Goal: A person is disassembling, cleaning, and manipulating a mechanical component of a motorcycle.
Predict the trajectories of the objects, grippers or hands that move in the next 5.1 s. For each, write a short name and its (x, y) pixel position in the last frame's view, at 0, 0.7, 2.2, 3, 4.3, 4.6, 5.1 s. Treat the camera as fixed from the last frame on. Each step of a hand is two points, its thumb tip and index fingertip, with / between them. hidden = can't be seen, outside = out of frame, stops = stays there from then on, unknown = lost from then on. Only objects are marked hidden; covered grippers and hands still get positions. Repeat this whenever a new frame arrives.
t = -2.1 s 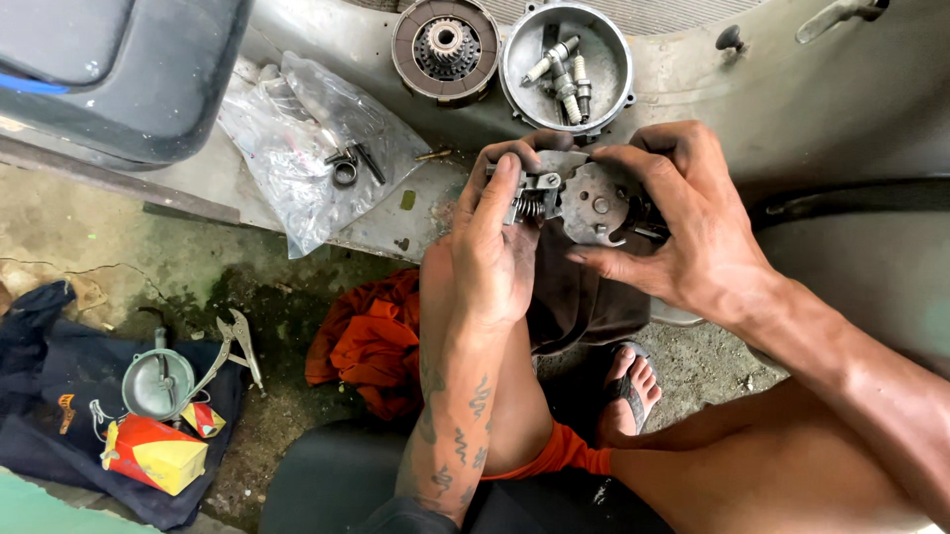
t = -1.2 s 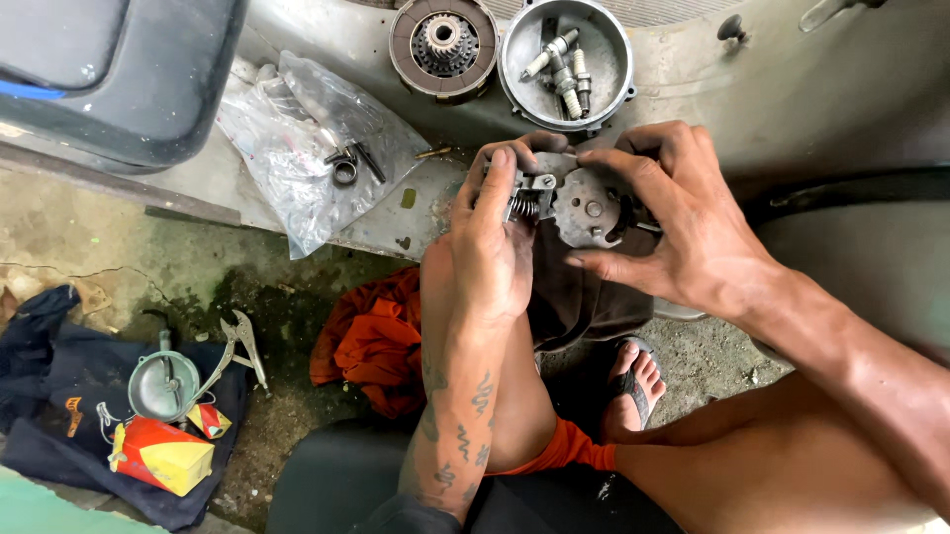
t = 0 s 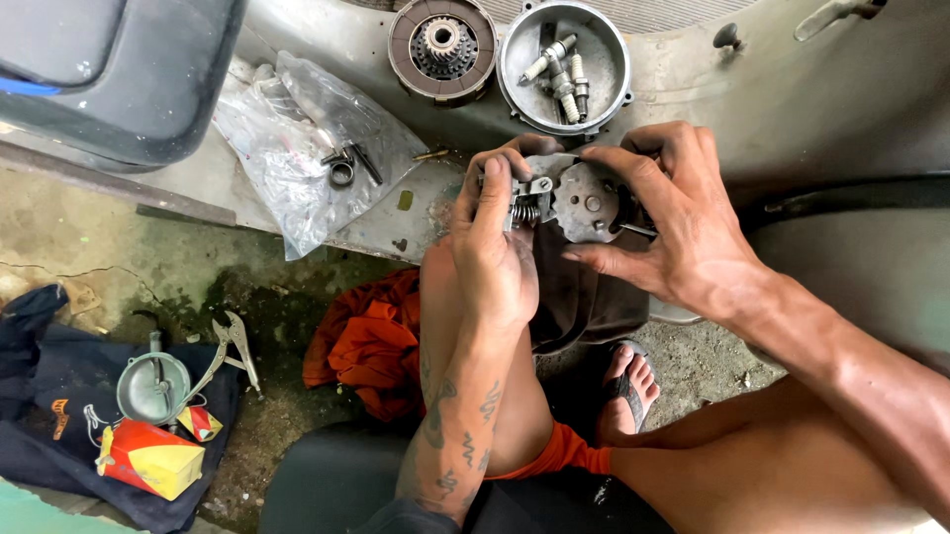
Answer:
metal gear selector assembly with notched disc and spring: (572, 202) (567, 203) (567, 205) (567, 208) (557, 233) (560, 227) (565, 206)
left hand: (494, 165)/(525, 186) (488, 166)/(521, 189) (481, 163)/(523, 192) (472, 166)/(518, 200) (468, 151)/(522, 196) (468, 153)/(520, 193) (468, 160)/(522, 188)
right hand: (570, 261)/(591, 150) (578, 267)/(586, 152) (567, 264)/(593, 152) (570, 270)/(588, 157) (575, 296)/(565, 191) (575, 282)/(566, 181) (568, 260)/(600, 160)

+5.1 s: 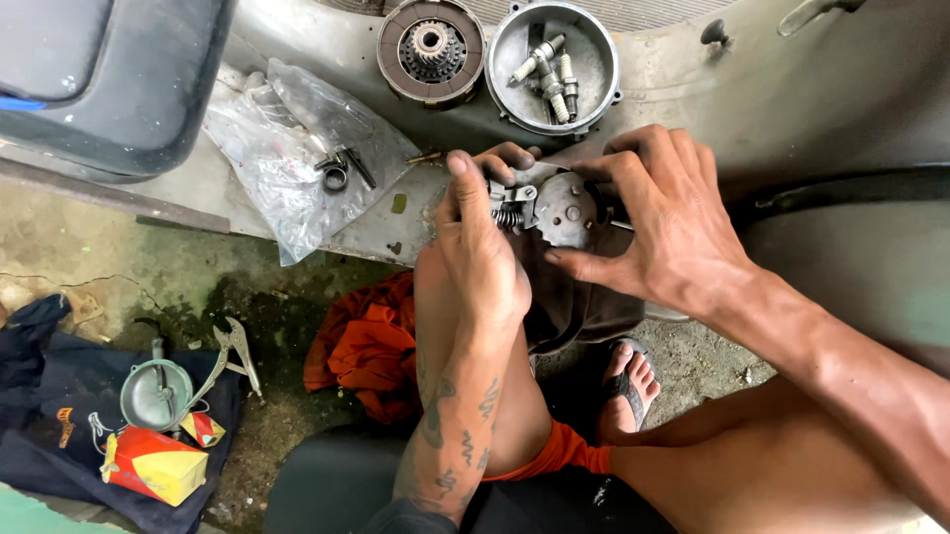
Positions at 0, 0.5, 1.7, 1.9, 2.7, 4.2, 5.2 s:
metal gear selector assembly with notched disc and spring: (549, 208) (547, 220) (558, 217) (548, 210) (536, 219) (537, 241) (548, 230)
left hand: (450, 164)/(506, 191) (450, 158)/(503, 188) (445, 170)/(558, 153) (487, 161)/(541, 153) (468, 194)/(507, 167) (507, 177)/(523, 194) (499, 187)/(532, 187)
right hand: (555, 261)/(584, 161) (543, 276)/(556, 172) (576, 305)/(582, 181) (562, 287)/(575, 174) (549, 285)/(560, 181) (564, 319)/(561, 217) (571, 306)/(588, 202)

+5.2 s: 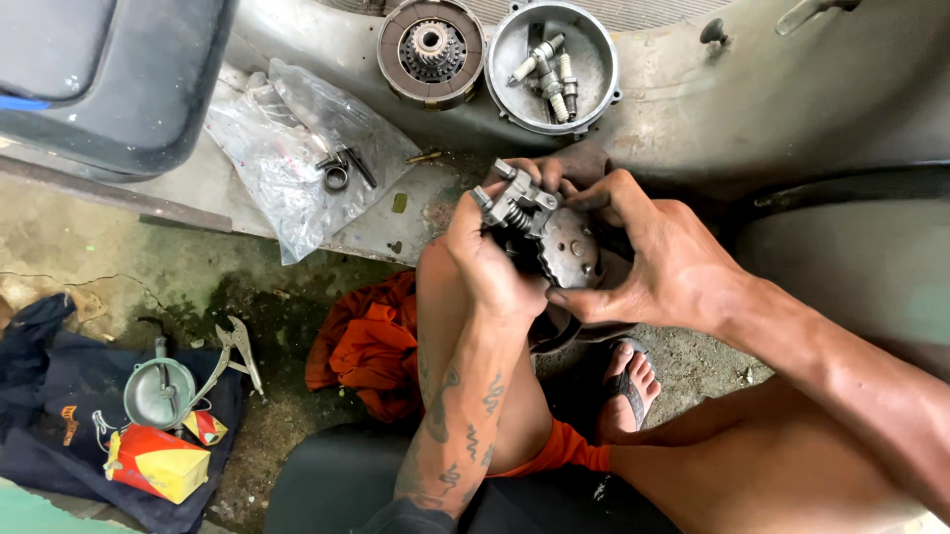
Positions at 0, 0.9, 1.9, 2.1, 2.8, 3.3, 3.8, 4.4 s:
metal gear selector assembly with notched disc and spring: (545, 230) (504, 209) (514, 219) (524, 225) (537, 216) (506, 224) (521, 227) (535, 216)
left hand: (495, 187)/(528, 186) (437, 200)/(454, 182) (460, 196)/(474, 188) (474, 192)/(493, 188) (475, 188)/(501, 178) (437, 187)/(480, 183) (474, 173)/(492, 193) (411, 182)/(480, 173)
right hand: (567, 305)/(584, 202) (561, 243)/(582, 205) (542, 286)/(556, 147) (546, 291)/(548, 181) (562, 283)/(566, 169) (578, 243)/(557, 187) (589, 235)/(565, 191) (598, 195)/(571, 206)

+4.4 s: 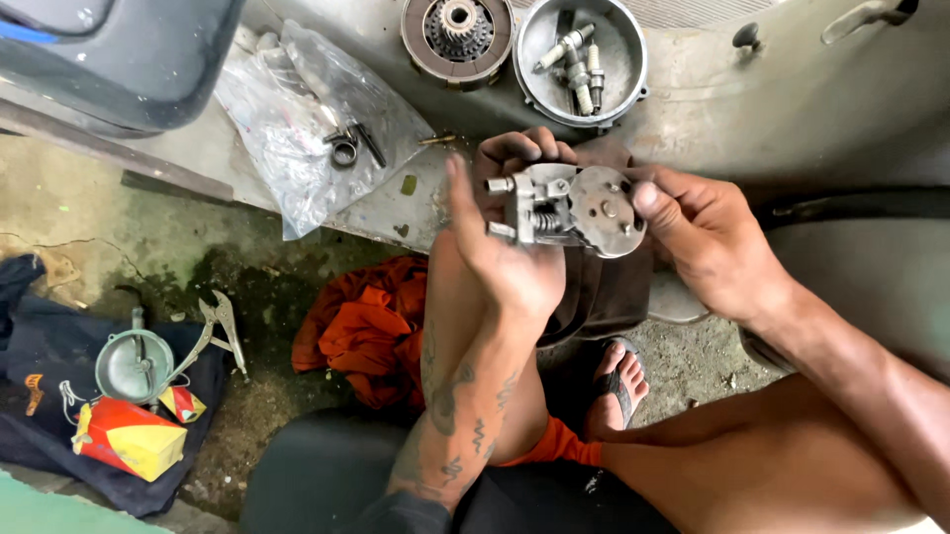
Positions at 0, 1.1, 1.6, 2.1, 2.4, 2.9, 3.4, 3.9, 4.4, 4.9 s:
metal gear selector assembly with notched disc and spring: (574, 209) (604, 180) (583, 175) (588, 186) (591, 187) (597, 196) (570, 246) (639, 176) (627, 169) (636, 201)
left hand: (452, 163)/(526, 160) (538, 167)/(583, 121) (525, 167)/(562, 114) (525, 166)/(549, 129) (537, 162)/(566, 135) (543, 166)/(597, 136) (428, 179)/(570, 201) (621, 197)/(604, 104) (611, 220)/(571, 101) (638, 245)/(619, 118)
right hand: (639, 193)/(605, 202) (668, 187)/(645, 155) (656, 182)/(628, 152) (609, 269)/(618, 149) (601, 263)/(630, 165) (596, 275)/(653, 180) (572, 322)/(612, 216) (675, 247)/(674, 164) (636, 243)/(640, 128) (635, 247)/(636, 168)

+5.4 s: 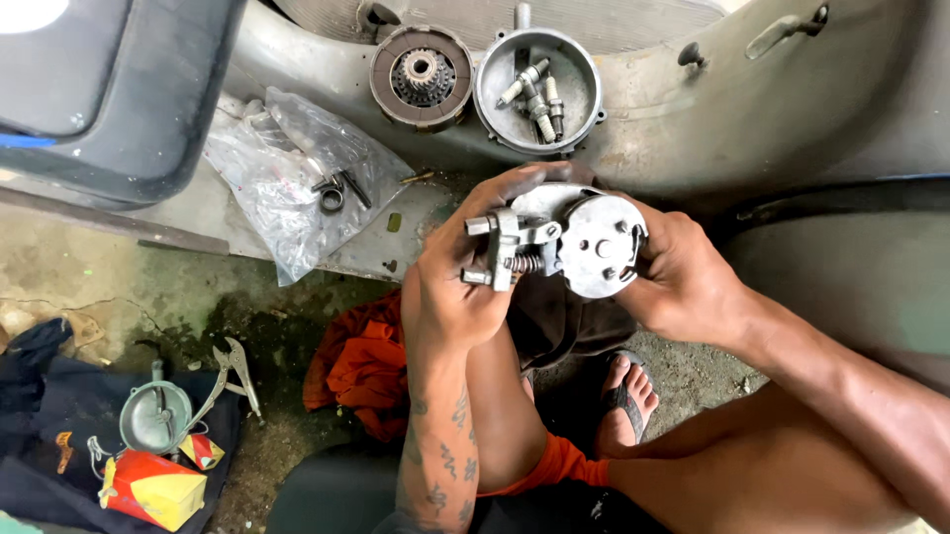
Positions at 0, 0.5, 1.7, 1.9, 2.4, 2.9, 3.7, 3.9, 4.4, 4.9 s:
metal gear selector assembly with notched disc and spring: (567, 242) (557, 205) (562, 209) (561, 205) (564, 202) (566, 201) (570, 199) (574, 195) (577, 217) (572, 215)
left hand: (524, 224)/(543, 174) (548, 230)/(525, 168) (560, 261)/(517, 156) (560, 254)/(519, 151) (563, 250)/(524, 150) (568, 242)/(524, 146) (546, 232)/(532, 144) (547, 223)/(534, 147) (547, 233)/(546, 147) (539, 267)/(541, 168)
right hand: (592, 265)/(570, 234) (561, 287)/(581, 153) (585, 258)/(596, 206) (583, 252)/(597, 205) (586, 246)/(614, 223) (588, 244)/(598, 202) (574, 261)/(606, 155) (594, 259)/(606, 152) (596, 277)/(584, 178) (589, 275)/(609, 158)

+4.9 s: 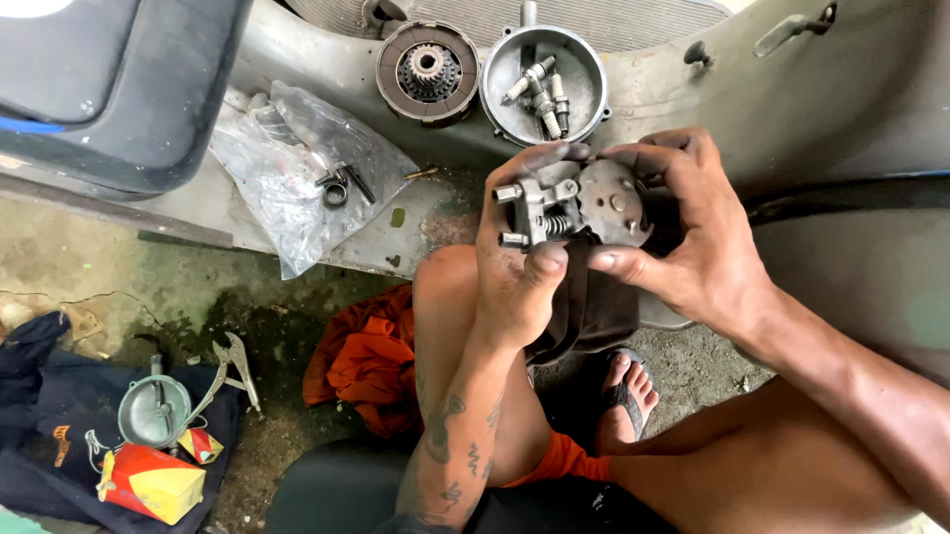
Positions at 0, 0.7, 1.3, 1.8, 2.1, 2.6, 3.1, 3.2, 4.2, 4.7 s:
metal gear selector assembly with notched disc and spring: (582, 206) (564, 219) (565, 247) (569, 244) (581, 232) (566, 236) (572, 247) (572, 242) (525, 236) (482, 250)
left hand: (551, 256)/(553, 158) (529, 241)/(550, 158) (495, 196)/(552, 204) (492, 186)/(555, 196) (496, 192)/(553, 188) (504, 195)/(555, 187) (537, 204)/(561, 199) (526, 197)/(555, 197) (471, 204)/(496, 204) (422, 220)/(456, 209)
right hand: (598, 266)/(618, 150) (584, 296)/(590, 180) (555, 313)/(601, 217) (566, 283)/(607, 217) (570, 276)/(625, 196) (564, 309)/(594, 194) (552, 303)/(598, 213) (567, 297)/(596, 204) (513, 276)/(574, 210) (500, 312)/(497, 200)

